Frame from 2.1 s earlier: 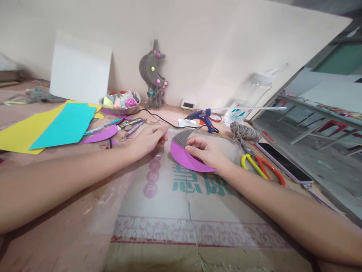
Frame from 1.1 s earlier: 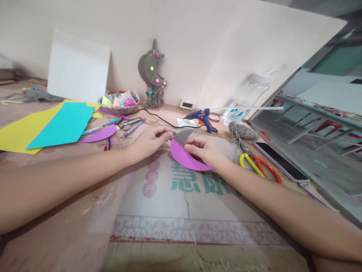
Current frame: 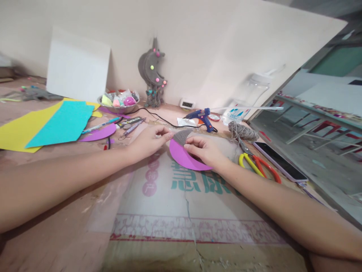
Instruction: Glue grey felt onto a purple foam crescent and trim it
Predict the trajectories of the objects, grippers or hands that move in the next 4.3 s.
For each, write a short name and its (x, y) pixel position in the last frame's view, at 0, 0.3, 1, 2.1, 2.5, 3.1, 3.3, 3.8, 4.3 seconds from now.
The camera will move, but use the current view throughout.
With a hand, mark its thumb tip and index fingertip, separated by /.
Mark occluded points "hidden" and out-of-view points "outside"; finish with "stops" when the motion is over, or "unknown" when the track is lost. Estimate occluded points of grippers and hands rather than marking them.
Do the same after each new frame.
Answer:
purple foam crescent with grey-wrapped tip: (180, 153) (179, 152) (180, 152) (179, 151) (180, 151) (180, 150) (180, 151) (170, 160) (166, 166)
left hand: (174, 134)/(171, 141) (173, 134)/(169, 141) (162, 124)/(160, 135) (159, 123)/(158, 130) unknown
right hand: (183, 146)/(182, 146) (183, 146)/(183, 148) (183, 146)/(185, 147) (183, 145)/(184, 148) (184, 144)/(186, 147) (185, 142)/(186, 145) (184, 143)/(185, 147) (198, 134)/(195, 132) (199, 135)/(195, 135)

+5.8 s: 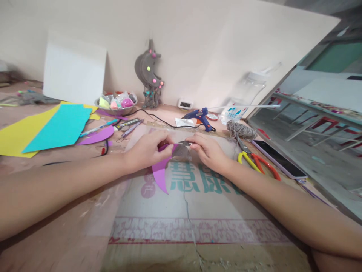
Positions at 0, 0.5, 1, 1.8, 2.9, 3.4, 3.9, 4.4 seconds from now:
purple foam crescent with grey-wrapped tip: (163, 162) (163, 162) (162, 162) (162, 162) (162, 154) (177, 148) (181, 154) (184, 161)
small metal thread snips: (187, 144) (187, 143) (189, 140) (189, 141) (183, 134) (186, 137) (188, 140) (188, 140)
left hand: (170, 147)/(171, 148) (170, 147)/(171, 148) (170, 147)/(171, 149) (170, 147)/(171, 148) (172, 136)/(170, 141) (176, 136)/(170, 139) (176, 144)/(174, 146) (177, 151)/(183, 147)
right hand: (191, 144)/(185, 143) (190, 144)/(184, 143) (192, 142)/(185, 140) (192, 142)/(186, 142) (192, 137)/(187, 128) (185, 145)/(181, 144) (188, 141)/(187, 151) (181, 149)/(184, 155)

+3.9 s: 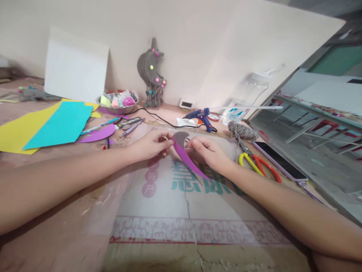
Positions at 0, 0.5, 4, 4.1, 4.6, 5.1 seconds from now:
purple foam crescent with grey-wrapped tip: (183, 153) (186, 161) (182, 161) (182, 161) (190, 158) (190, 153)
blue hot glue gun: (201, 115) (201, 115) (201, 115) (201, 115) (200, 115) (213, 107)
left hand: (177, 143)/(175, 145) (179, 150)/(185, 147) (174, 144)/(170, 141) (174, 145)/(173, 138) (175, 145)/(172, 145) (175, 137)/(171, 142)
right hand: (190, 141)/(188, 151) (183, 149)/(185, 155) unknown

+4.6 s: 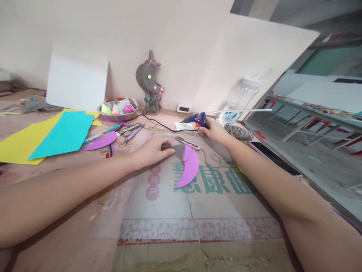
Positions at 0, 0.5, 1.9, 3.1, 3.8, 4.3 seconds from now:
purple foam crescent with grey-wrapped tip: (190, 161) (189, 156) (170, 134) (176, 146) (176, 148) (175, 149)
blue hot glue gun: (197, 119) (209, 111) (220, 122) (215, 137) (203, 145) (201, 146)
left hand: (175, 149)/(172, 149) (175, 141)/(171, 146) (160, 123)/(159, 133) (168, 133)/(165, 142) stops
right hand: (199, 128)/(202, 120) (203, 121)/(208, 121) (204, 132)/(209, 143) (203, 141)/(202, 146) (195, 151)/(194, 154) (194, 152)/(198, 158)

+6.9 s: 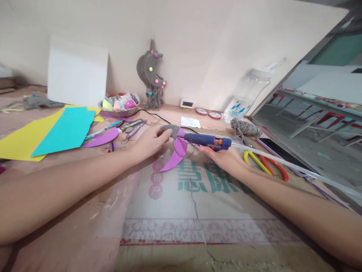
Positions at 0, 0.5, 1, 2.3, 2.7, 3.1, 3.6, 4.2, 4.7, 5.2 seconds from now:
blue hot glue gun: (208, 141) (207, 141) (207, 141) (211, 137) (211, 136) (213, 131) (209, 109) (204, 115) stops
right hand: (197, 145)/(196, 146) (197, 146)/(196, 146) (197, 146)/(196, 146) (201, 139)/(201, 135) (202, 139)/(201, 137) (206, 134)/(207, 145) (206, 115)/(209, 117) (204, 123)/(207, 121) (191, 146)/(199, 146) (192, 148)/(190, 150)

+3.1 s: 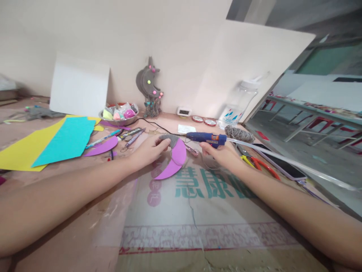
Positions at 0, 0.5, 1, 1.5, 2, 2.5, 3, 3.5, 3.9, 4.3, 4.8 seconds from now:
purple foam crescent with grey-wrapped tip: (178, 156) (179, 157) (179, 159) (179, 156) (177, 159) (178, 162) (178, 167) (179, 172) stops
blue hot glue gun: (207, 138) (204, 117) (200, 122) stops
left hand: (172, 141)/(165, 150) (174, 143)/(167, 152) (174, 143)/(168, 153) (172, 141)/(165, 150) (172, 144)/(166, 153) (173, 146)/(167, 154) (174, 150)/(168, 160) (177, 154)/(170, 164) stops
right hand: (201, 141)/(203, 152) (201, 123)/(204, 124) (200, 130)/(203, 128) (187, 153)/(194, 153) (188, 155)/(186, 157) (191, 150)/(190, 150) (189, 150)/(189, 152) (189, 150)/(188, 152) (195, 146)/(188, 142) (188, 154)/(182, 144) (186, 156)/(185, 153)

